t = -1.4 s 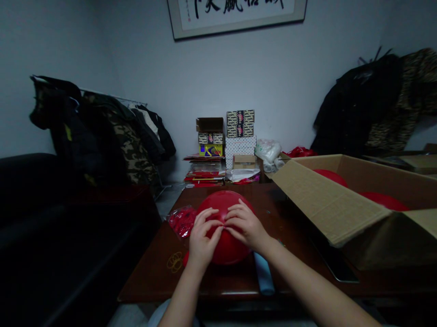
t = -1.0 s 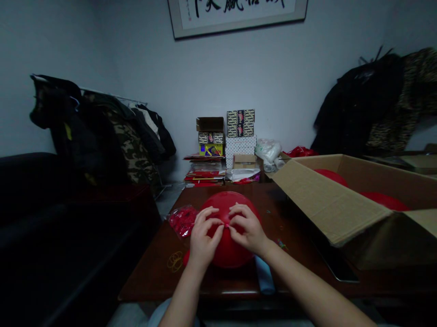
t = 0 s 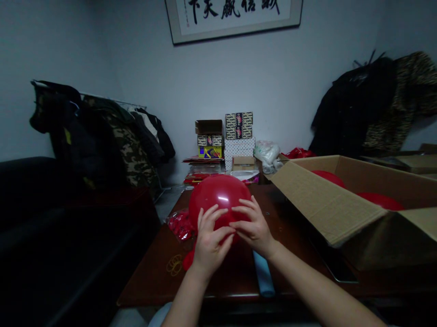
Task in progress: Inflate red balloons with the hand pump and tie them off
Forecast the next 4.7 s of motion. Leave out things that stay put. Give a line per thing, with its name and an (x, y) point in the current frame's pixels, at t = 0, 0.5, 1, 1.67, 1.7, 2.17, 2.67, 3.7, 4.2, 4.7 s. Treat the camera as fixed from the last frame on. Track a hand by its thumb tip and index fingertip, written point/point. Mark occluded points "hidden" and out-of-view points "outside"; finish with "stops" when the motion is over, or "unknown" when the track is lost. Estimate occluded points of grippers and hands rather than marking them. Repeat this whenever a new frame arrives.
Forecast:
large inflated red balloon: (221, 209) (254, 170) (293, 152) (353, 146) (354, 146) (362, 154) (360, 159) (358, 159) (364, 160) (374, 169)
left hand: (230, 233)/(235, 232) (260, 221)/(266, 221) (314, 204)/(320, 204) (392, 183)/(398, 184) (394, 183)/(401, 184) (399, 183)/(401, 183) (391, 179)/(394, 179) (376, 168)/(377, 169) (371, 180)/(373, 180) (358, 204)/(364, 202)
right hand: (235, 229)/(231, 228) (269, 214)/(261, 214) (319, 197)/(314, 195) (398, 176)/(393, 176) (401, 176)/(396, 176) (405, 176)/(400, 176) (395, 174)/(391, 175) (423, 169)/(410, 162) (408, 181)/(397, 175) (380, 206)/(367, 196)

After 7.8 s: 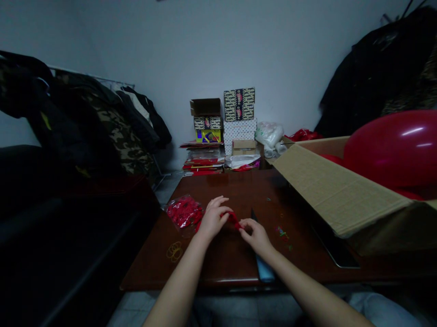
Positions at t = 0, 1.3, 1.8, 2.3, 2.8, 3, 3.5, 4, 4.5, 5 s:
small red balloon: (233, 220) (235, 232) (232, 225) (230, 220) (231, 214) (233, 204) (237, 216) (236, 215) (234, 211) (232, 208)
blue hand pump with black nozzle: (264, 266) (264, 266) (258, 249) (257, 261) (256, 251) (257, 248) (262, 265) (257, 263) (261, 268) (259, 265)
left hand: (227, 214)/(233, 213) (239, 241)/(240, 240) (231, 228)/(232, 227) (225, 214)/(227, 213) (233, 207)/(234, 207) (237, 208)/(240, 209) (243, 225)/(246, 225) (239, 221)/(241, 225) (238, 219)/(238, 221) (238, 220)/(238, 223)
right hand: (241, 229)/(241, 230) (245, 242)/(243, 236) (255, 250)/(260, 243) (258, 269)/(258, 254) (255, 257)/(257, 246) (256, 254)/(257, 244) (258, 264)/(263, 258) (253, 264)/(259, 258) (259, 279)/(266, 267) (256, 265)/(263, 264)

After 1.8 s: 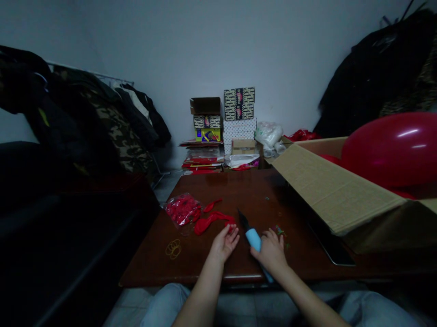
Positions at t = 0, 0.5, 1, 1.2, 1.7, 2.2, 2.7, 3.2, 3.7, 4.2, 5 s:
small red balloon: (231, 223) (229, 218) (230, 212) (232, 202) (236, 214) (235, 213) (233, 209) (231, 207) stops
blue hand pump with black nozzle: (256, 246) (257, 258) (259, 249) (261, 245) (266, 259) (261, 256) (265, 259) (262, 255) (256, 248) (266, 268) (263, 260)
left hand: (230, 225)/(231, 225) (224, 212)/(226, 212) (232, 205)/(233, 205) (236, 206)/(239, 207) (242, 223)/(245, 223) (238, 220)/(240, 223) (237, 217)/(237, 219) stops
right hand: (253, 247)/(258, 240) (256, 266)/(256, 252) (253, 254)/(255, 243) (254, 251)/(256, 242) (256, 261)/(261, 255) (251, 261)/(257, 256) (256, 275)/(264, 264) (254, 262)/(261, 261) (247, 259)/(258, 249) (264, 295)/(269, 281) (258, 276)/(266, 266)

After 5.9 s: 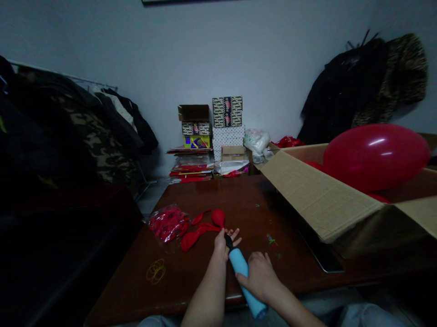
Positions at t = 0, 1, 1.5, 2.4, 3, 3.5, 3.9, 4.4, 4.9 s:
blue hand pump with black nozzle: (242, 270) (254, 293) (241, 273) (249, 289) (243, 277) (258, 302) (241, 269) (251, 287) (255, 295)
right hand: (239, 274)/(248, 264) (258, 312)/(263, 296) (237, 275)/(246, 264) (251, 299)/(256, 287) (242, 283)/(251, 270) (265, 326)/(267, 306) (238, 271)/(245, 262) (253, 301)/(260, 286) (257, 311)/(262, 296)

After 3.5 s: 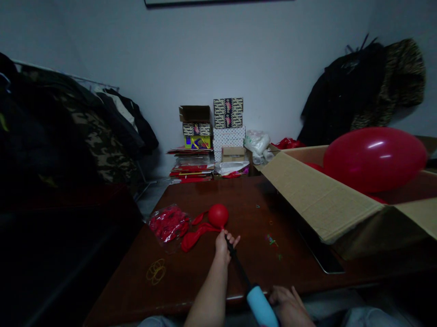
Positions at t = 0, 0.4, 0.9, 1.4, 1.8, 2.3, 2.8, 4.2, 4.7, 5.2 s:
blue hand pump with black nozzle: (259, 303) (242, 270) (252, 288) (256, 296) (241, 272) (257, 297) hidden hidden (241, 264) (253, 285)
right hand: outside/(268, 307) (239, 271)/(246, 263) (255, 302)/(261, 287) (259, 312)/(263, 298) (239, 271)/(245, 267) (263, 313)/(265, 308) unknown

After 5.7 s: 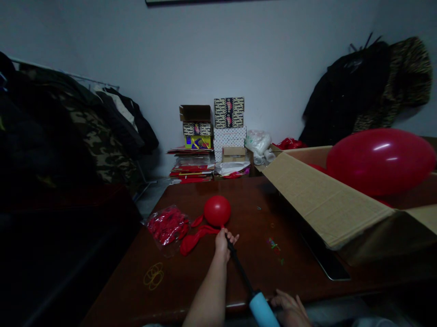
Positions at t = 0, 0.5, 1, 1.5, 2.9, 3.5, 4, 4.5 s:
blue hand pump with black nozzle: (261, 307) (241, 270) (257, 295) (262, 308) (261, 307) (242, 272) (262, 309) (259, 302)
right hand: (265, 324)/(268, 315) (238, 266)/(244, 260) (260, 311)/(264, 301) (266, 326)/(269, 319) outside/(270, 325) (238, 272)/(246, 268) (276, 324)/(270, 320) (265, 325)/(264, 311)

